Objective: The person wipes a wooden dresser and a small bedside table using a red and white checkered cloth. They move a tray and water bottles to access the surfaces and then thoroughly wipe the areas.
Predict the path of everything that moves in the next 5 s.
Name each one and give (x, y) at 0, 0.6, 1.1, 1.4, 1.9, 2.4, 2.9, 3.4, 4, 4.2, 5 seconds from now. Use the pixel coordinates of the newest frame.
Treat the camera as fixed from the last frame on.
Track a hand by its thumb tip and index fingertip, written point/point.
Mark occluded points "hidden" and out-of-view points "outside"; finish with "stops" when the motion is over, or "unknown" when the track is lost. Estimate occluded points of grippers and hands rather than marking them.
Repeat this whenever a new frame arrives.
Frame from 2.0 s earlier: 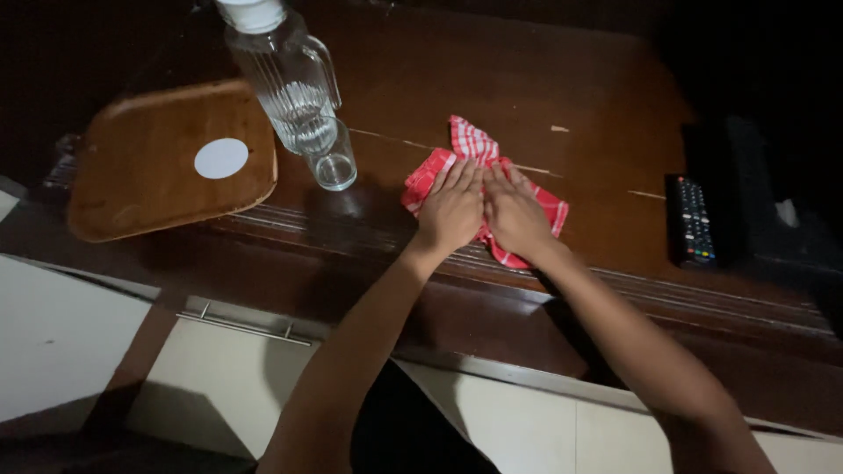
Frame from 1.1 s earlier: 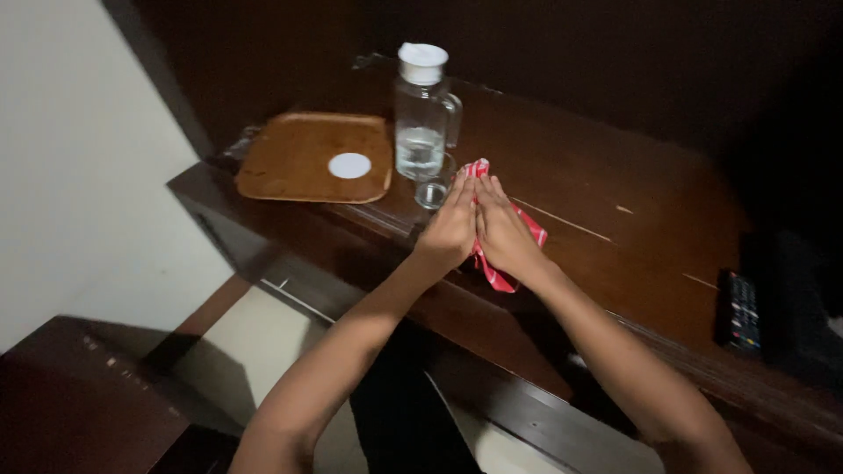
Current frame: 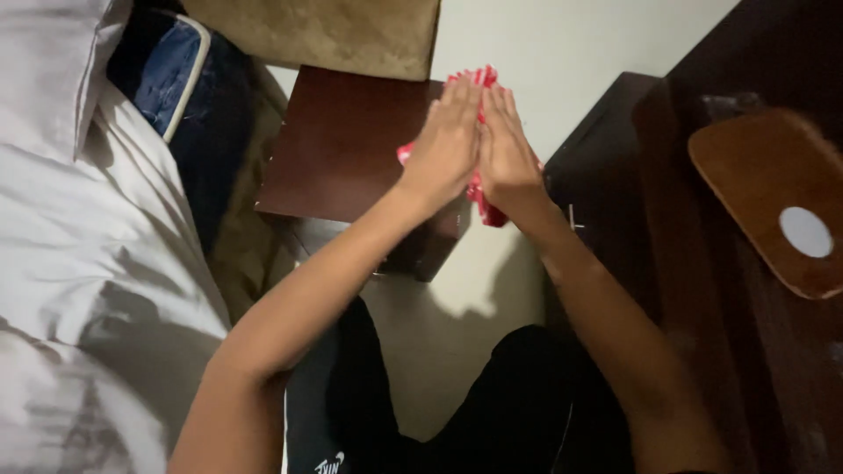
red and white checkered cloth: (474, 145) (384, 167) (387, 173) (377, 182) (360, 178) (357, 161) (350, 147) (342, 145) (359, 187) (377, 197) (390, 146)
left hand: (477, 131)/(474, 85) (394, 159)/(390, 128) (388, 184)/(382, 163) (379, 192)/(372, 173) (362, 189)/(355, 170) (359, 173)/(353, 153) (355, 159)/(350, 138) (345, 154)/(339, 134) (360, 198)/(351, 176) (378, 210)/(371, 186) (393, 153)/(391, 134)
right hand: (487, 125)/(491, 89) (397, 163)/(401, 130) (393, 192)/(392, 167) (384, 201)/(381, 178) (367, 199)/(365, 177) (364, 185)/(361, 157) (355, 164)/(355, 138) (352, 161)/(349, 137) (368, 207)/(364, 182) (379, 212)/(378, 189) (395, 163)/(399, 142)

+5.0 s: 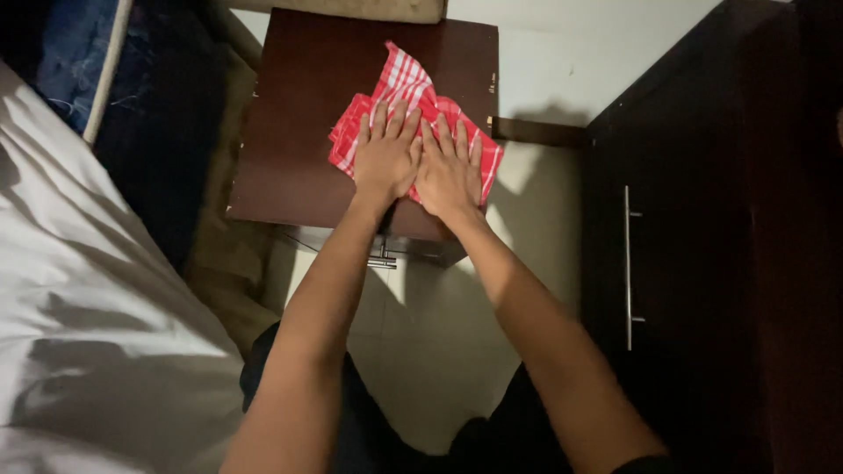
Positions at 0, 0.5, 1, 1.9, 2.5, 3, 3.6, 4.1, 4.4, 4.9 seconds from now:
red and white checkered cloth: (414, 130) (414, 121) (416, 213) (413, 142) (417, 103) (412, 151) (378, 191) (361, 166) (345, 107) (340, 85)
left hand: (419, 140)/(414, 109) (418, 131)/(411, 98) (422, 219)/(413, 179) (422, 148)/(415, 114) (422, 108)/(417, 78) (421, 159)/(411, 123) (386, 202)/(376, 163) (368, 168)/(354, 132) (352, 116)/(340, 80) (347, 97)/(335, 63)
right hand: (422, 158)/(427, 123) (417, 139)/(427, 105) (431, 239)/(432, 195) (424, 163)/(427, 128) (428, 120)/(433, 91) (426, 173)/(425, 136) (395, 220)/(390, 179) (376, 184)/(370, 144) (361, 136)/(354, 93) (352, 111)/(348, 73)

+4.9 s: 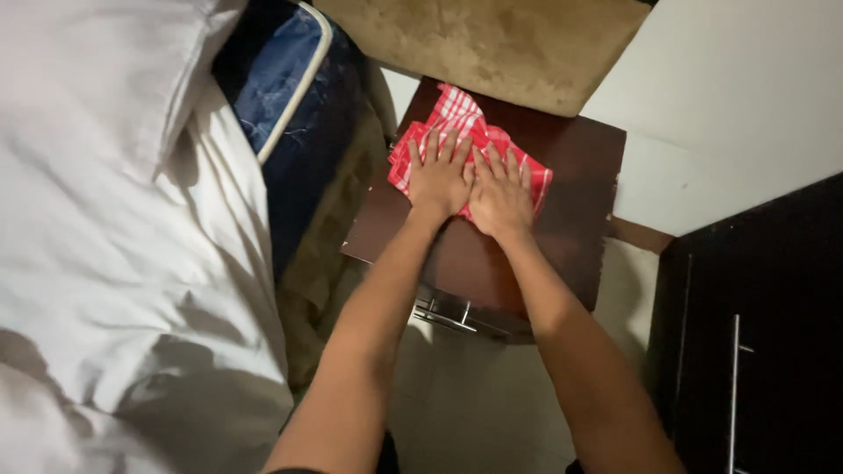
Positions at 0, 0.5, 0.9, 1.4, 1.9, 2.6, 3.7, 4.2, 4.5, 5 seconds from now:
red and white checkered cloth: (468, 158) (460, 207) (449, 234) (434, 203) (435, 180) (439, 232) (478, 166) (483, 155) (486, 172) (501, 214)
left hand: (470, 169)/(466, 140) (464, 212)/(458, 179) (453, 245)/(443, 211) (438, 209)/(427, 178) (438, 183)/(430, 154) (448, 233)/(433, 199) (485, 172)/(481, 143) (489, 160)/(483, 133) (493, 174)/(487, 147) (511, 215)/(506, 184)
right hand: (474, 181)/(477, 150) (470, 225)/(472, 190) (459, 257)/(458, 219) (443, 218)/(441, 186) (439, 186)/(442, 161) (457, 245)/(453, 210) (493, 181)/(495, 151) (496, 167)/(499, 141) (502, 185)/(505, 154) (516, 231)/(523, 196)

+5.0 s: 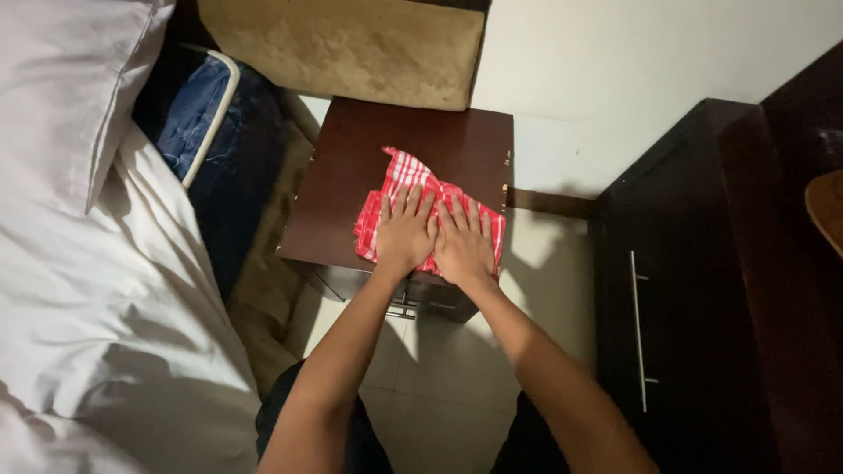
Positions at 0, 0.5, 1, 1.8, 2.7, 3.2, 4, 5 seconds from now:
red and white checkered cloth: (427, 217) (433, 208) (439, 181) (452, 166) (438, 208) (430, 210) (443, 175) (446, 171)
left hand: (435, 218)/(429, 191) (441, 209)/(437, 183) (446, 184)/(442, 161) (456, 167)/(451, 145) (445, 210)/(439, 185) (439, 211)/(434, 185) (451, 176)/(444, 154) (453, 170)/(446, 148)
right hand: (440, 230)/(443, 201) (444, 222)/(448, 194) (445, 187)/(455, 168) (464, 175)/(465, 154) (450, 220)/(455, 193) (447, 225)/(448, 197) (458, 185)/(460, 162) (458, 178)/(461, 153)

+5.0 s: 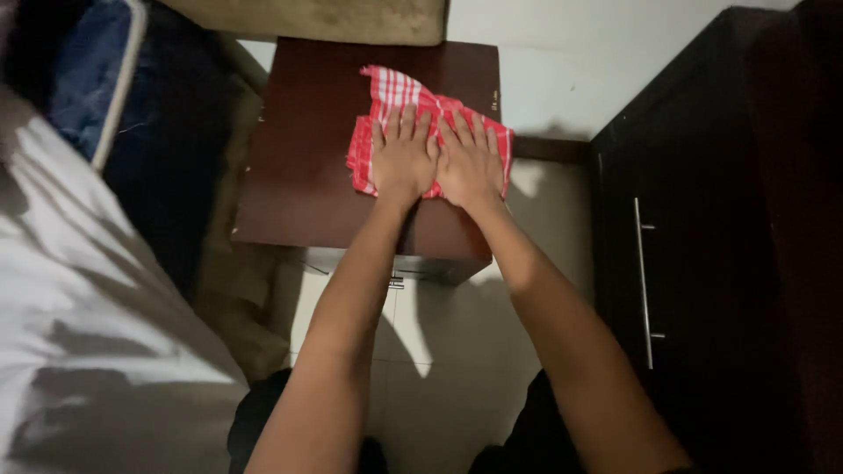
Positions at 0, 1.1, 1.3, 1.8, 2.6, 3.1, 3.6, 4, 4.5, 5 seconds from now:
red and white checkered cloth: (427, 140) (395, 160) (389, 147) (377, 112) (378, 90) (381, 137) (397, 170) (383, 144) (368, 97) (372, 78)
left hand: (435, 139)/(425, 111) (403, 160)/(390, 132) (398, 145)/(385, 118) (386, 110)/(373, 82) (386, 89)/(373, 63) (392, 136)/(378, 106) (406, 169)/(387, 138) (391, 140)/(374, 114) (380, 97)/(366, 71) (380, 68)/(367, 43)
right hand: (442, 148)/(443, 116) (413, 170)/(408, 135) (406, 154)/(404, 124) (393, 118)/(392, 90) (397, 97)/(392, 68) (397, 143)/(399, 112) (415, 177)/(412, 141) (399, 149)/(396, 117) (389, 108)/(385, 77) (390, 77)/(388, 49)

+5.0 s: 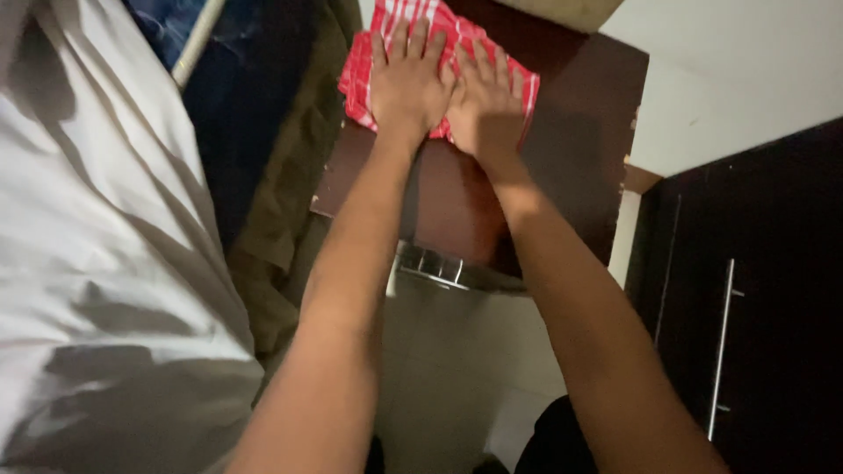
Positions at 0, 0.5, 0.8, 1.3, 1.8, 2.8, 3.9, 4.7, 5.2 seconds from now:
red and white checkered cloth: (436, 72) (443, 93) (457, 161) (475, 179) (507, 119) (522, 79) (493, 139) (505, 62) (505, 72)
left hand: (449, 64)/(438, 27) (455, 98)/(444, 59) (469, 163)/(452, 121) (490, 180)/(472, 135) (517, 119)/(508, 80) (533, 75)/(524, 38) (508, 144)/(501, 105) (521, 38)/(506, 3) (516, 70)/(504, 33)
right hand: (459, 76)/(463, 40) (467, 110)/(472, 72) (481, 182)/(485, 135) (501, 199)/(502, 153) (527, 133)/(534, 92) (542, 88)/(548, 51) (514, 157)/(520, 116) (527, 55)/(533, 15) (527, 86)/(531, 48)

